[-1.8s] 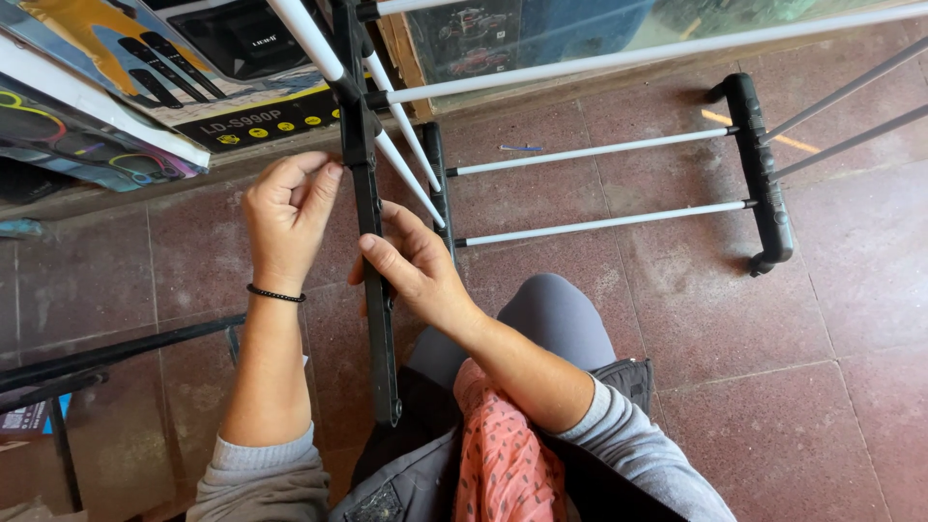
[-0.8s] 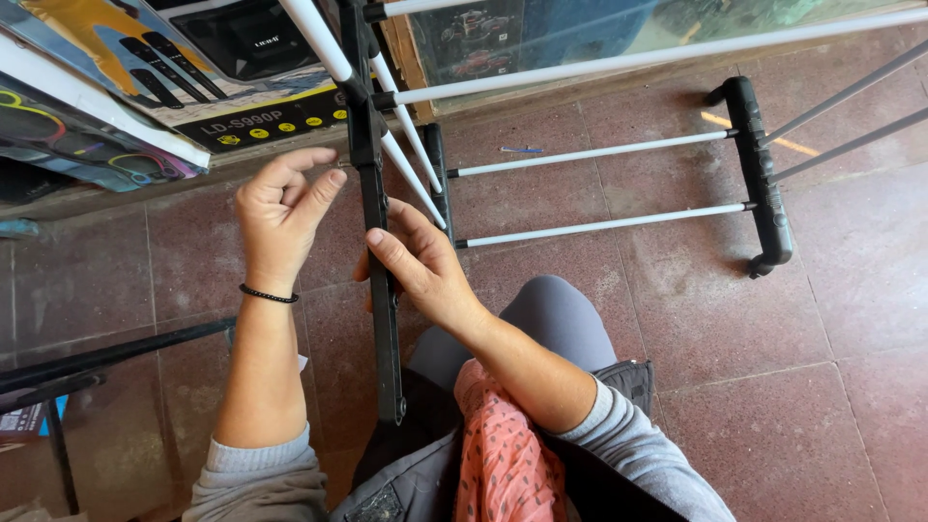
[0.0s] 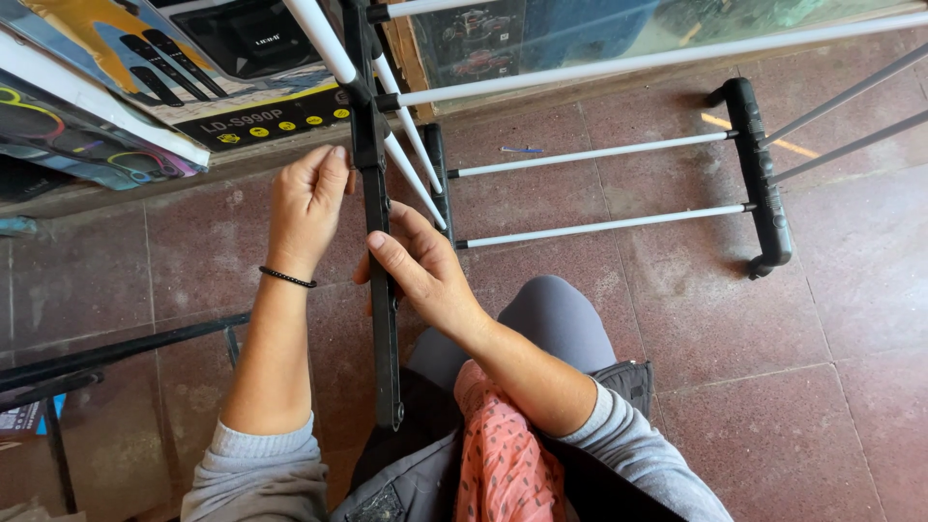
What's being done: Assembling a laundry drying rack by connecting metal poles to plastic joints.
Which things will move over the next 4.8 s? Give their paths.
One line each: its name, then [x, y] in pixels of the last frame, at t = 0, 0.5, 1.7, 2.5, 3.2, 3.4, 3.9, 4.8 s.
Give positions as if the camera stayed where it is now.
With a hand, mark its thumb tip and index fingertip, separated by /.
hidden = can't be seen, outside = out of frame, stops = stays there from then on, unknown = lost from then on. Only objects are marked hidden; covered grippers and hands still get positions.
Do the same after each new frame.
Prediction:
small metal bolt: [348, 163] [349, 163] hidden [353, 166] [357, 163] [358, 158] [372, 152] [372, 152]
left hand: [335, 147]/[351, 184] [342, 166]/[340, 159] [333, 150]/[355, 164] [346, 171]/[342, 162] [352, 167]/[346, 160] [351, 159]/[351, 157] [169, 160]/[359, 140] [333, 183]/[371, 118]
right hand: [375, 240]/[363, 205] [373, 238]/[362, 205] [372, 238]/[360, 206] [372, 240]/[361, 206] [371, 238]/[358, 207] [371, 236]/[360, 202] [370, 232]/[379, 187] [436, 169]/[445, 152]

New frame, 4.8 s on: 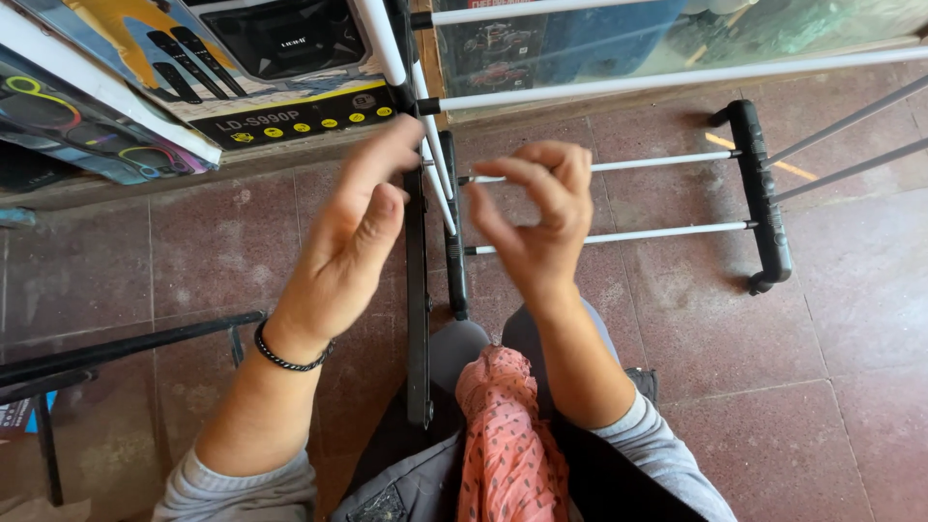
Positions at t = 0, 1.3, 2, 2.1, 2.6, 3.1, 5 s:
black plastic rack arm: [416, 290] [429, 305] [435, 306] [437, 304] [360, 276] stops
small metal bolt: [423, 164] [431, 177] [442, 183] [443, 180] hidden hidden hidden
left hand: [381, 191]/[411, 130] [427, 223]/[403, 180] [431, 223]/[406, 180] [429, 227]/[407, 187] [388, 232]/[383, 219] [401, 281]/[398, 278] [648, 261]/[640, 255]
right hand: [466, 180]/[478, 164] [439, 180]/[441, 170] [461, 185]/[461, 169] [487, 192]/[489, 177] [739, 337]/[744, 331] [673, 439]/[678, 433] [863, 364]/[895, 363]

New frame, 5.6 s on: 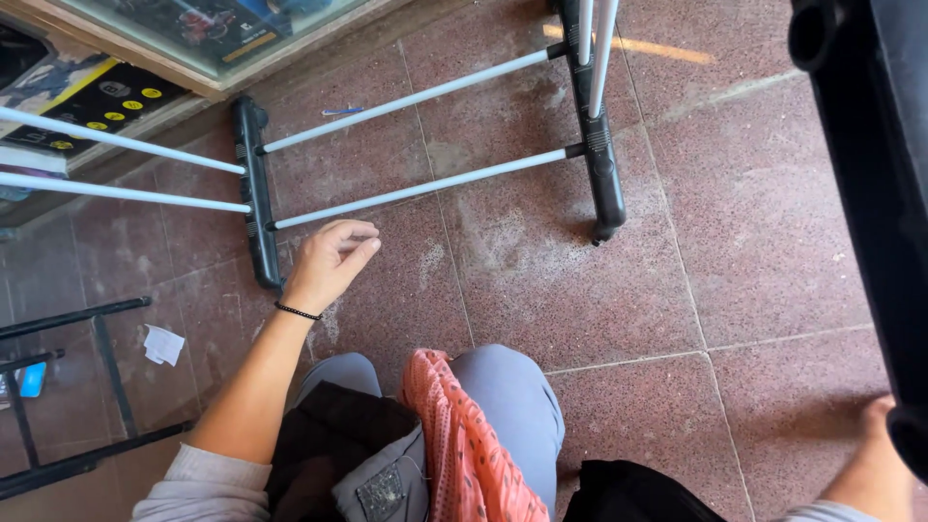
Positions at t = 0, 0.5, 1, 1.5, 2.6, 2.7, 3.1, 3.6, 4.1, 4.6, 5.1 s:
left hand: [375, 244]/[377, 236] [357, 245]/[360, 238] [209, 269]/[216, 264] outside outside outside outside outside outside outside outside
right hand: [887, 382]/[887, 396] [753, 374]/[754, 367] [650, 324]/[666, 323] [28, 216]/outside outside outside outside outside outside outside outside

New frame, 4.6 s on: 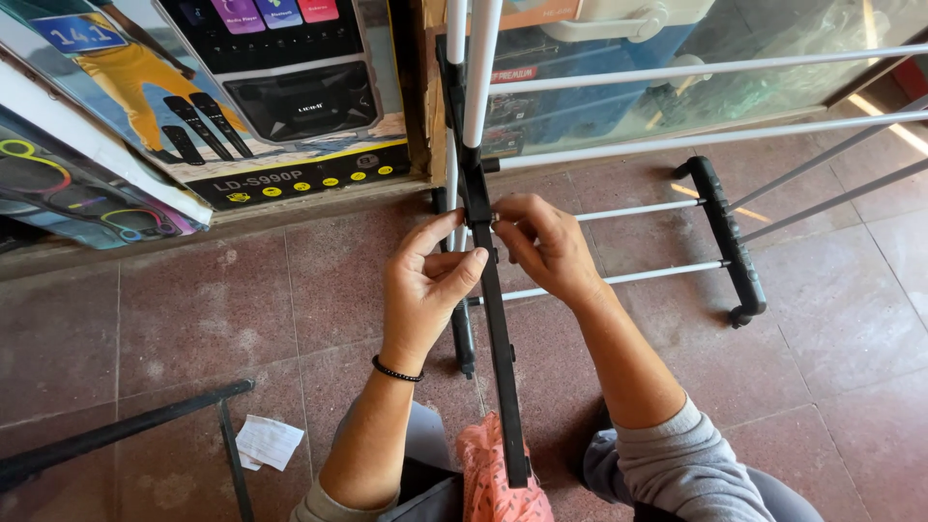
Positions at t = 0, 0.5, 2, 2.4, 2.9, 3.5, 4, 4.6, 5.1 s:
left hand: [485, 253]/[462, 212] [485, 253]/[462, 212] [467, 230]/[462, 206] [465, 224]/[461, 215] [470, 241]/[471, 207] [479, 240]/[484, 212] [478, 231]/[488, 205] [470, 228]/[492, 207] [506, 262]/[491, 209]
right hand: [501, 221]/[502, 220] [503, 221]/[497, 211] [496, 221]/[495, 218] [498, 209]/[486, 228] [494, 219]/[491, 219] [501, 207]/[501, 237] [501, 216]/[504, 219] [506, 209]/[503, 227] [617, 195]/[629, 174]

